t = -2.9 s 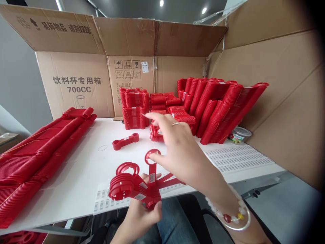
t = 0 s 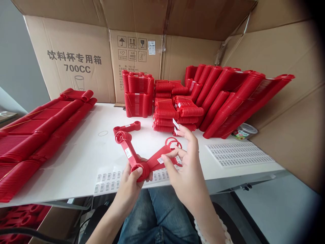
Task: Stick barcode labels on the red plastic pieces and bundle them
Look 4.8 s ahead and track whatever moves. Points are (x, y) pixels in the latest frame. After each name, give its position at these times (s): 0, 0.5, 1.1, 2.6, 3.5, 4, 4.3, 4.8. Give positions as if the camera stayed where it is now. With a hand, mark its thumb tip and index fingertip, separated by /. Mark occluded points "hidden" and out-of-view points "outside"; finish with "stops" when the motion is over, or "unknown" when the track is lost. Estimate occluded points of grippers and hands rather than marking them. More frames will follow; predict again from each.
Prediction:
bunch of red plastic handles: (138, 163) (138, 165) (138, 166) (134, 165) (147, 172) (150, 173) (151, 176) (152, 175)
white barcode label: (160, 160) (156, 161) (156, 161) (153, 156) (157, 162) hidden hidden hidden
white barcode label: (176, 124) (173, 126) (169, 128) (192, 122) (151, 110) (144, 113) (138, 117) (129, 120)
left hand: (143, 165)/(143, 161) (144, 167)/(145, 164) (144, 167)/(143, 164) (138, 167)/(135, 160) (160, 186)/(151, 154) (159, 193)/(161, 183) (157, 198)/(159, 188) (157, 196)/(159, 183)
right hand: (167, 153)/(175, 127) (163, 153)/(173, 128) (164, 154)/(170, 131) (168, 147)/(193, 124) (152, 114)/(151, 110) (149, 131)/(146, 115) (145, 120)/(139, 119) (128, 146)/(130, 122)

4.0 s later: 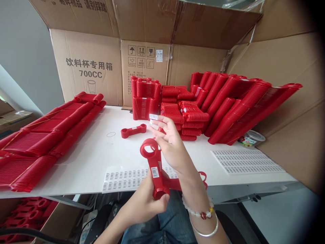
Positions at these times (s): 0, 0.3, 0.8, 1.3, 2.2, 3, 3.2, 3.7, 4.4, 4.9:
bunch of red plastic handles: (156, 174) (158, 176) (159, 175) (140, 163) (133, 168) (133, 168) (133, 168) (133, 169) (135, 167) (156, 173)
white barcode label: (153, 117) (148, 121) (139, 122) (188, 132) (173, 129) (172, 130) (171, 130) (161, 129) (185, 133) (162, 129)
left hand: (165, 194)/(166, 184) (162, 199)/(165, 190) (162, 197)/(165, 184) (142, 162)/(141, 159) (138, 166)/(134, 165) (137, 166)/(134, 165) (137, 166)/(134, 164) (137, 166)/(136, 166) (140, 167)/(133, 153) (161, 195)/(162, 166)
right hand: (157, 134)/(155, 118) (154, 124)/(149, 122) (138, 147)/(140, 125) (181, 151)/(191, 134) (162, 153)/(172, 132) (162, 152)/(170, 134) (162, 152)/(170, 135) (160, 153)/(155, 135) (173, 152)/(186, 135) (165, 144)/(163, 131)

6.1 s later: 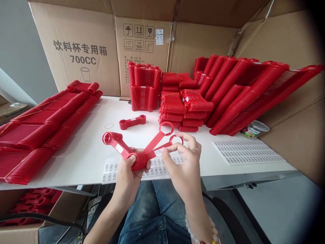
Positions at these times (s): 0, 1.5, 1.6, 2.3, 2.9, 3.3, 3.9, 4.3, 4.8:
bunch of red plastic handles: (135, 157) (141, 152) (143, 153) (144, 154) (144, 154) (150, 156) (154, 157) (152, 156) (151, 153)
left hand: (137, 153)/(136, 152) (141, 149)/(140, 152) (143, 149)/(141, 152) (145, 150)/(143, 153) (149, 153)/(144, 149) (162, 165)/(156, 151) (163, 171)/(162, 158) (159, 170)/(157, 155) (156, 166)/(151, 157)
right hand: (164, 148)/(165, 156) (188, 148)/(183, 146) (186, 149)/(181, 147) (190, 137)/(192, 133) (167, 149)/(177, 130) (163, 125)/(164, 111) (149, 124)/(151, 113) (145, 138)/(148, 113) (150, 138)/(145, 111)

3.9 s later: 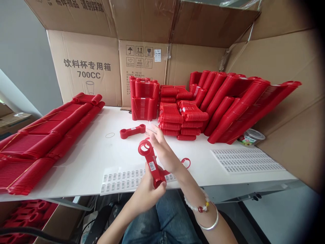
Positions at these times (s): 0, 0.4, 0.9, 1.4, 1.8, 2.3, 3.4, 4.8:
bunch of red plastic handles: (153, 166) (151, 165) (150, 162) (150, 163) (148, 162) (151, 169) (134, 155) (134, 156)
white barcode label: hidden hidden hidden hidden hidden (187, 173) (156, 151) (153, 151)
left hand: (162, 181)/(161, 167) (158, 180)/(156, 164) (155, 175)/(150, 166) (155, 176)/(150, 163) (155, 176)/(148, 162) (163, 177)/(156, 167) (142, 158)/(138, 149) (141, 157)/(138, 149)
right hand: (148, 134)/(150, 123) (145, 147)/(147, 123) (149, 147)/(144, 122) (150, 148)/(140, 124) (151, 148)/(147, 123) (185, 172)/(187, 178) (159, 146)/(163, 150) (155, 145)/(158, 150)

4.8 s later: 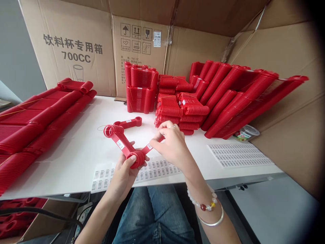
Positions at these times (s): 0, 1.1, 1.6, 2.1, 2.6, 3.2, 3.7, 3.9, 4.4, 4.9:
bunch of red plastic handles: (128, 151) (126, 151) (123, 152) (138, 152) (158, 171) (158, 178) (161, 160) (162, 155) (155, 154) (145, 150)
left hand: (137, 153)/(134, 143) (133, 154)/(130, 143) (130, 154)/(128, 144) (144, 165)/(144, 147) (145, 198)/(164, 192) (134, 202)/(171, 184) (141, 166)/(155, 166) (144, 157)/(154, 157) (140, 156)/(144, 155) (126, 142)/(133, 146)
right hand: (152, 140)/(155, 145) (151, 141)/(153, 146) (160, 138)/(158, 128) (170, 132)/(172, 117) (187, 131)/(164, 122) (163, 145)/(154, 132) (171, 134)/(168, 135) (173, 130)/(172, 137) (167, 135)/(162, 134) (156, 135)/(155, 140)

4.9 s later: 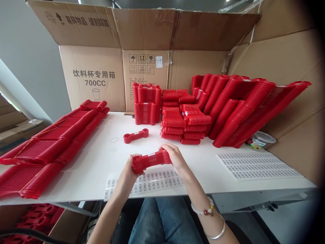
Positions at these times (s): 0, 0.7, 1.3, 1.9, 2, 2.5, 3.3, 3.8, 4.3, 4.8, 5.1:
bunch of red plastic handles: (152, 161) (141, 156) (141, 157) (146, 155) (149, 154) (143, 155) (137, 128) (136, 131) (135, 132) (134, 135) (133, 135)
left hand: (134, 153)/(141, 157) (132, 156)/(131, 152) (132, 162)/(130, 151) (142, 162)/(143, 149) (147, 164)/(148, 151) (141, 160)/(140, 156) (131, 132)/(129, 132) (134, 133)/(132, 133) (134, 136)/(133, 135) (133, 139)/(133, 137) (123, 124)/(123, 126)
right hand: (161, 145)/(161, 151) (152, 147)/(151, 150) (151, 149)/(149, 149) (154, 160)/(149, 146) (153, 161)/(149, 146) (153, 160)/(149, 145) (163, 164)/(159, 141) (166, 163)/(162, 143) (166, 163)/(161, 144) stops

